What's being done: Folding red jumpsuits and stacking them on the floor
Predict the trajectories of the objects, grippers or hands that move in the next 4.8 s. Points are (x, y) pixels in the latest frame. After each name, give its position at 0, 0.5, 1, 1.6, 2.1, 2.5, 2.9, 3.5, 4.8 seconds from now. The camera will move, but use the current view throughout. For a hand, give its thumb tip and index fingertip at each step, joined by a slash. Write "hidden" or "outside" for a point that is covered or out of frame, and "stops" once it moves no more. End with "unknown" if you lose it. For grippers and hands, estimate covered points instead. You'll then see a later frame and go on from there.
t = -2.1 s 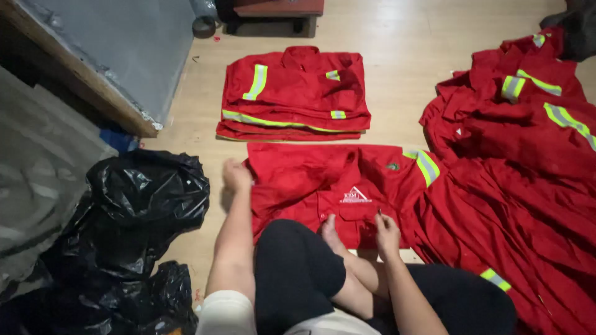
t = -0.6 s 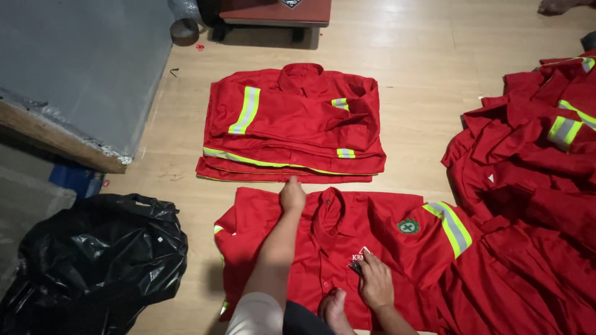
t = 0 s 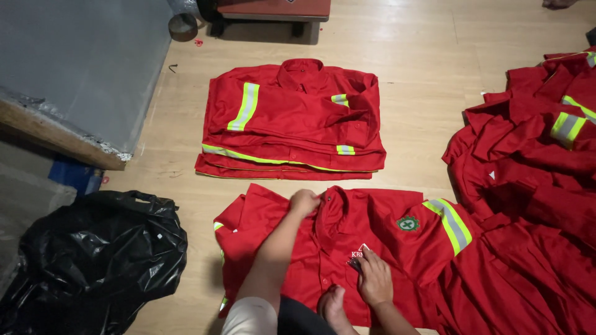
small black thread snips: (354, 264) (355, 265) (349, 265) (345, 261) (350, 265) (351, 263) (355, 262) (359, 300) outside
left hand: (319, 199)/(316, 205) (262, 170)/(265, 169) (231, 190)/(232, 188) (259, 181)/(260, 185) (331, 223)/(329, 225) (330, 190)/(322, 190) (318, 184)/(316, 184) (184, 256)/(181, 255) outside
right hand: (361, 272)/(358, 255) (361, 273)/(358, 256) (363, 273)/(359, 256) (361, 272)/(357, 255) (363, 274)/(359, 257) (361, 272)/(357, 256) (361, 273)/(357, 255) (361, 266)/(358, 259) (369, 297)/(363, 283)

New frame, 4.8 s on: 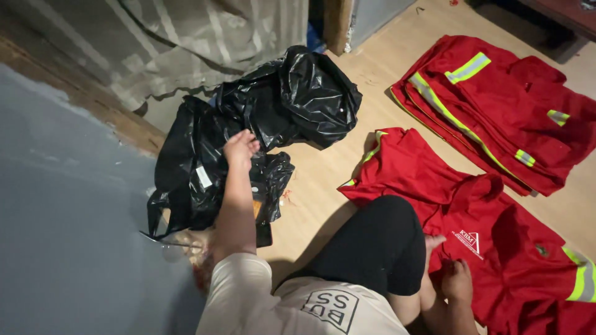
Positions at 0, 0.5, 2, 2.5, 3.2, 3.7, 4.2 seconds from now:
red jumpsuit with reflective stripes: (466, 228) (466, 228) (464, 210) (457, 224) (457, 216) (460, 213) (447, 213)
small black thread snips: (450, 267) (454, 261) (484, 267) outside outside outside hidden
left hand: (248, 130)/(247, 131) (305, 140)/(278, 126) (333, 113)/(305, 114) (376, 196)/(382, 179) (375, 179)/(380, 168) (366, 173)/(380, 160) (358, 173)/(353, 159)
right hand: (452, 270)/(452, 258) (453, 273)/(454, 261) (442, 269)/(442, 264) (555, 311)/(566, 319) (490, 227)/(494, 224) (501, 197)/(527, 198) (543, 288)/(558, 298)

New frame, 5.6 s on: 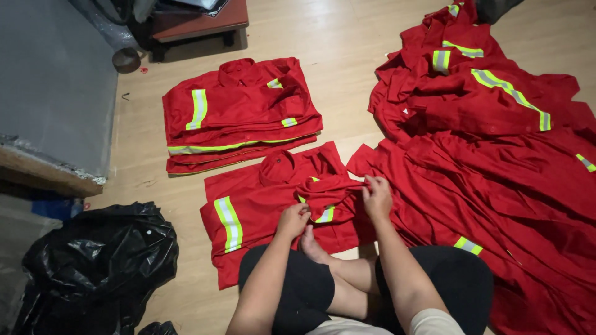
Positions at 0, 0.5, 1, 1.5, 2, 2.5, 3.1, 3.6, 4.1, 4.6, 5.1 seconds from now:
left hand: (310, 213)/(308, 205) (308, 213)/(307, 206) (319, 229)/(321, 224) (202, 259)/(193, 266) (194, 226)/(222, 216) (211, 231)/(203, 225) (218, 228)/(213, 229) (220, 213)/(215, 215) (206, 210)/(204, 206) (220, 217)/(220, 220) (228, 224)/(223, 217)
right hand: (366, 188)/(367, 176) (373, 181)/(374, 177) (316, 225)/(318, 227) (367, 182)/(369, 178) (293, 228)/(299, 228) (358, 207)/(348, 201) (338, 191)/(328, 179) (371, 166)/(372, 157) (360, 196)/(360, 197) (332, 196)/(333, 185) (341, 199)/(347, 182)

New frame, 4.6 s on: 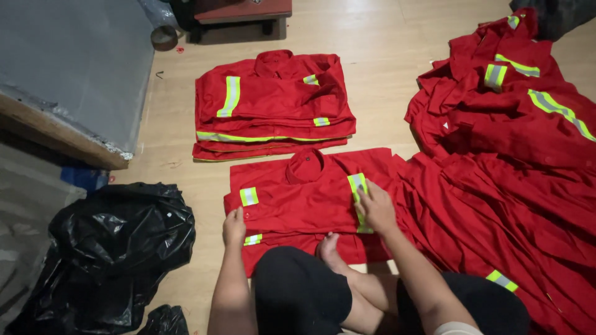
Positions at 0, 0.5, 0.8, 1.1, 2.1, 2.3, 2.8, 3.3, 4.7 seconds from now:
left hand: (241, 206)/(240, 209) (247, 214)/(242, 206) (245, 215)/(239, 208) (244, 214)/(239, 208) (244, 213)/(239, 207) (244, 214)/(239, 208) (244, 210)/(238, 208) (296, 165)/(285, 166) (330, 157)/(330, 158)
right hand: (356, 202)/(358, 191) (362, 205)/(370, 189) (393, 173)/(393, 171) (372, 186)/(372, 173) (378, 173)/(377, 159) (360, 197)/(363, 201) (408, 165)/(408, 162) (323, 171)/(322, 166) (399, 204)/(405, 200)

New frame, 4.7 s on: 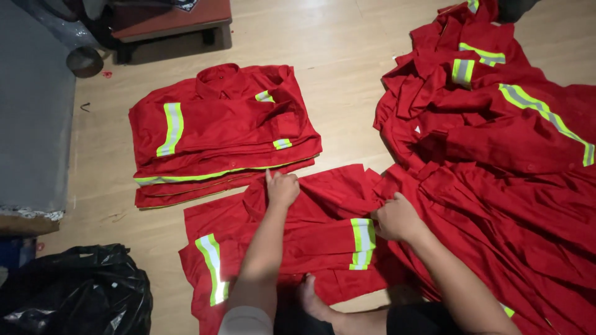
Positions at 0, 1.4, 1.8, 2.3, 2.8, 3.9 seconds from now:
left hand: (296, 181)/(296, 181) (208, 248)/(201, 255) (230, 255)/(232, 264) (232, 245)/(230, 254) (223, 248)/(219, 242) (151, 282)/(134, 277)
right hand: (377, 230)/(382, 224) (342, 224)/(344, 211) (349, 246)/(344, 241) (331, 226)/(336, 209) (329, 224)/(342, 202) (328, 222)/(343, 201)

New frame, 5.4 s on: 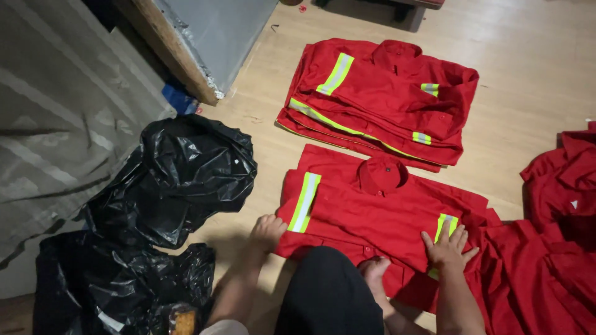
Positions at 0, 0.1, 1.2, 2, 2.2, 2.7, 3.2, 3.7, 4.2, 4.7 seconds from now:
red jumpsuit with reflective stripes: (377, 225) (375, 223) (372, 222) (387, 184) (384, 184) (390, 94) (372, 85) stops
small black thread snips: hidden hidden hidden (446, 280) (446, 280) (446, 280) (445, 271) (443, 263) (434, 278) outside
left hand: (283, 228)/(281, 229) (285, 229)/(282, 230) (307, 211)/(295, 210) (319, 158)/(317, 154) (307, 159)/(305, 156) (304, 61)/(280, 49) (339, 156)/(322, 143) (400, 254)/(396, 239) (400, 284)/(397, 271) (403, 287)/(398, 273)
right hand: (422, 230)/(448, 220) (421, 230)/(446, 222) (447, 255)/(472, 256) (482, 218)/(487, 205) (481, 223)/(485, 210) (505, 116)/(521, 103) (438, 196)/(453, 194) (447, 274)/(450, 270) (434, 281)/(431, 279) outside

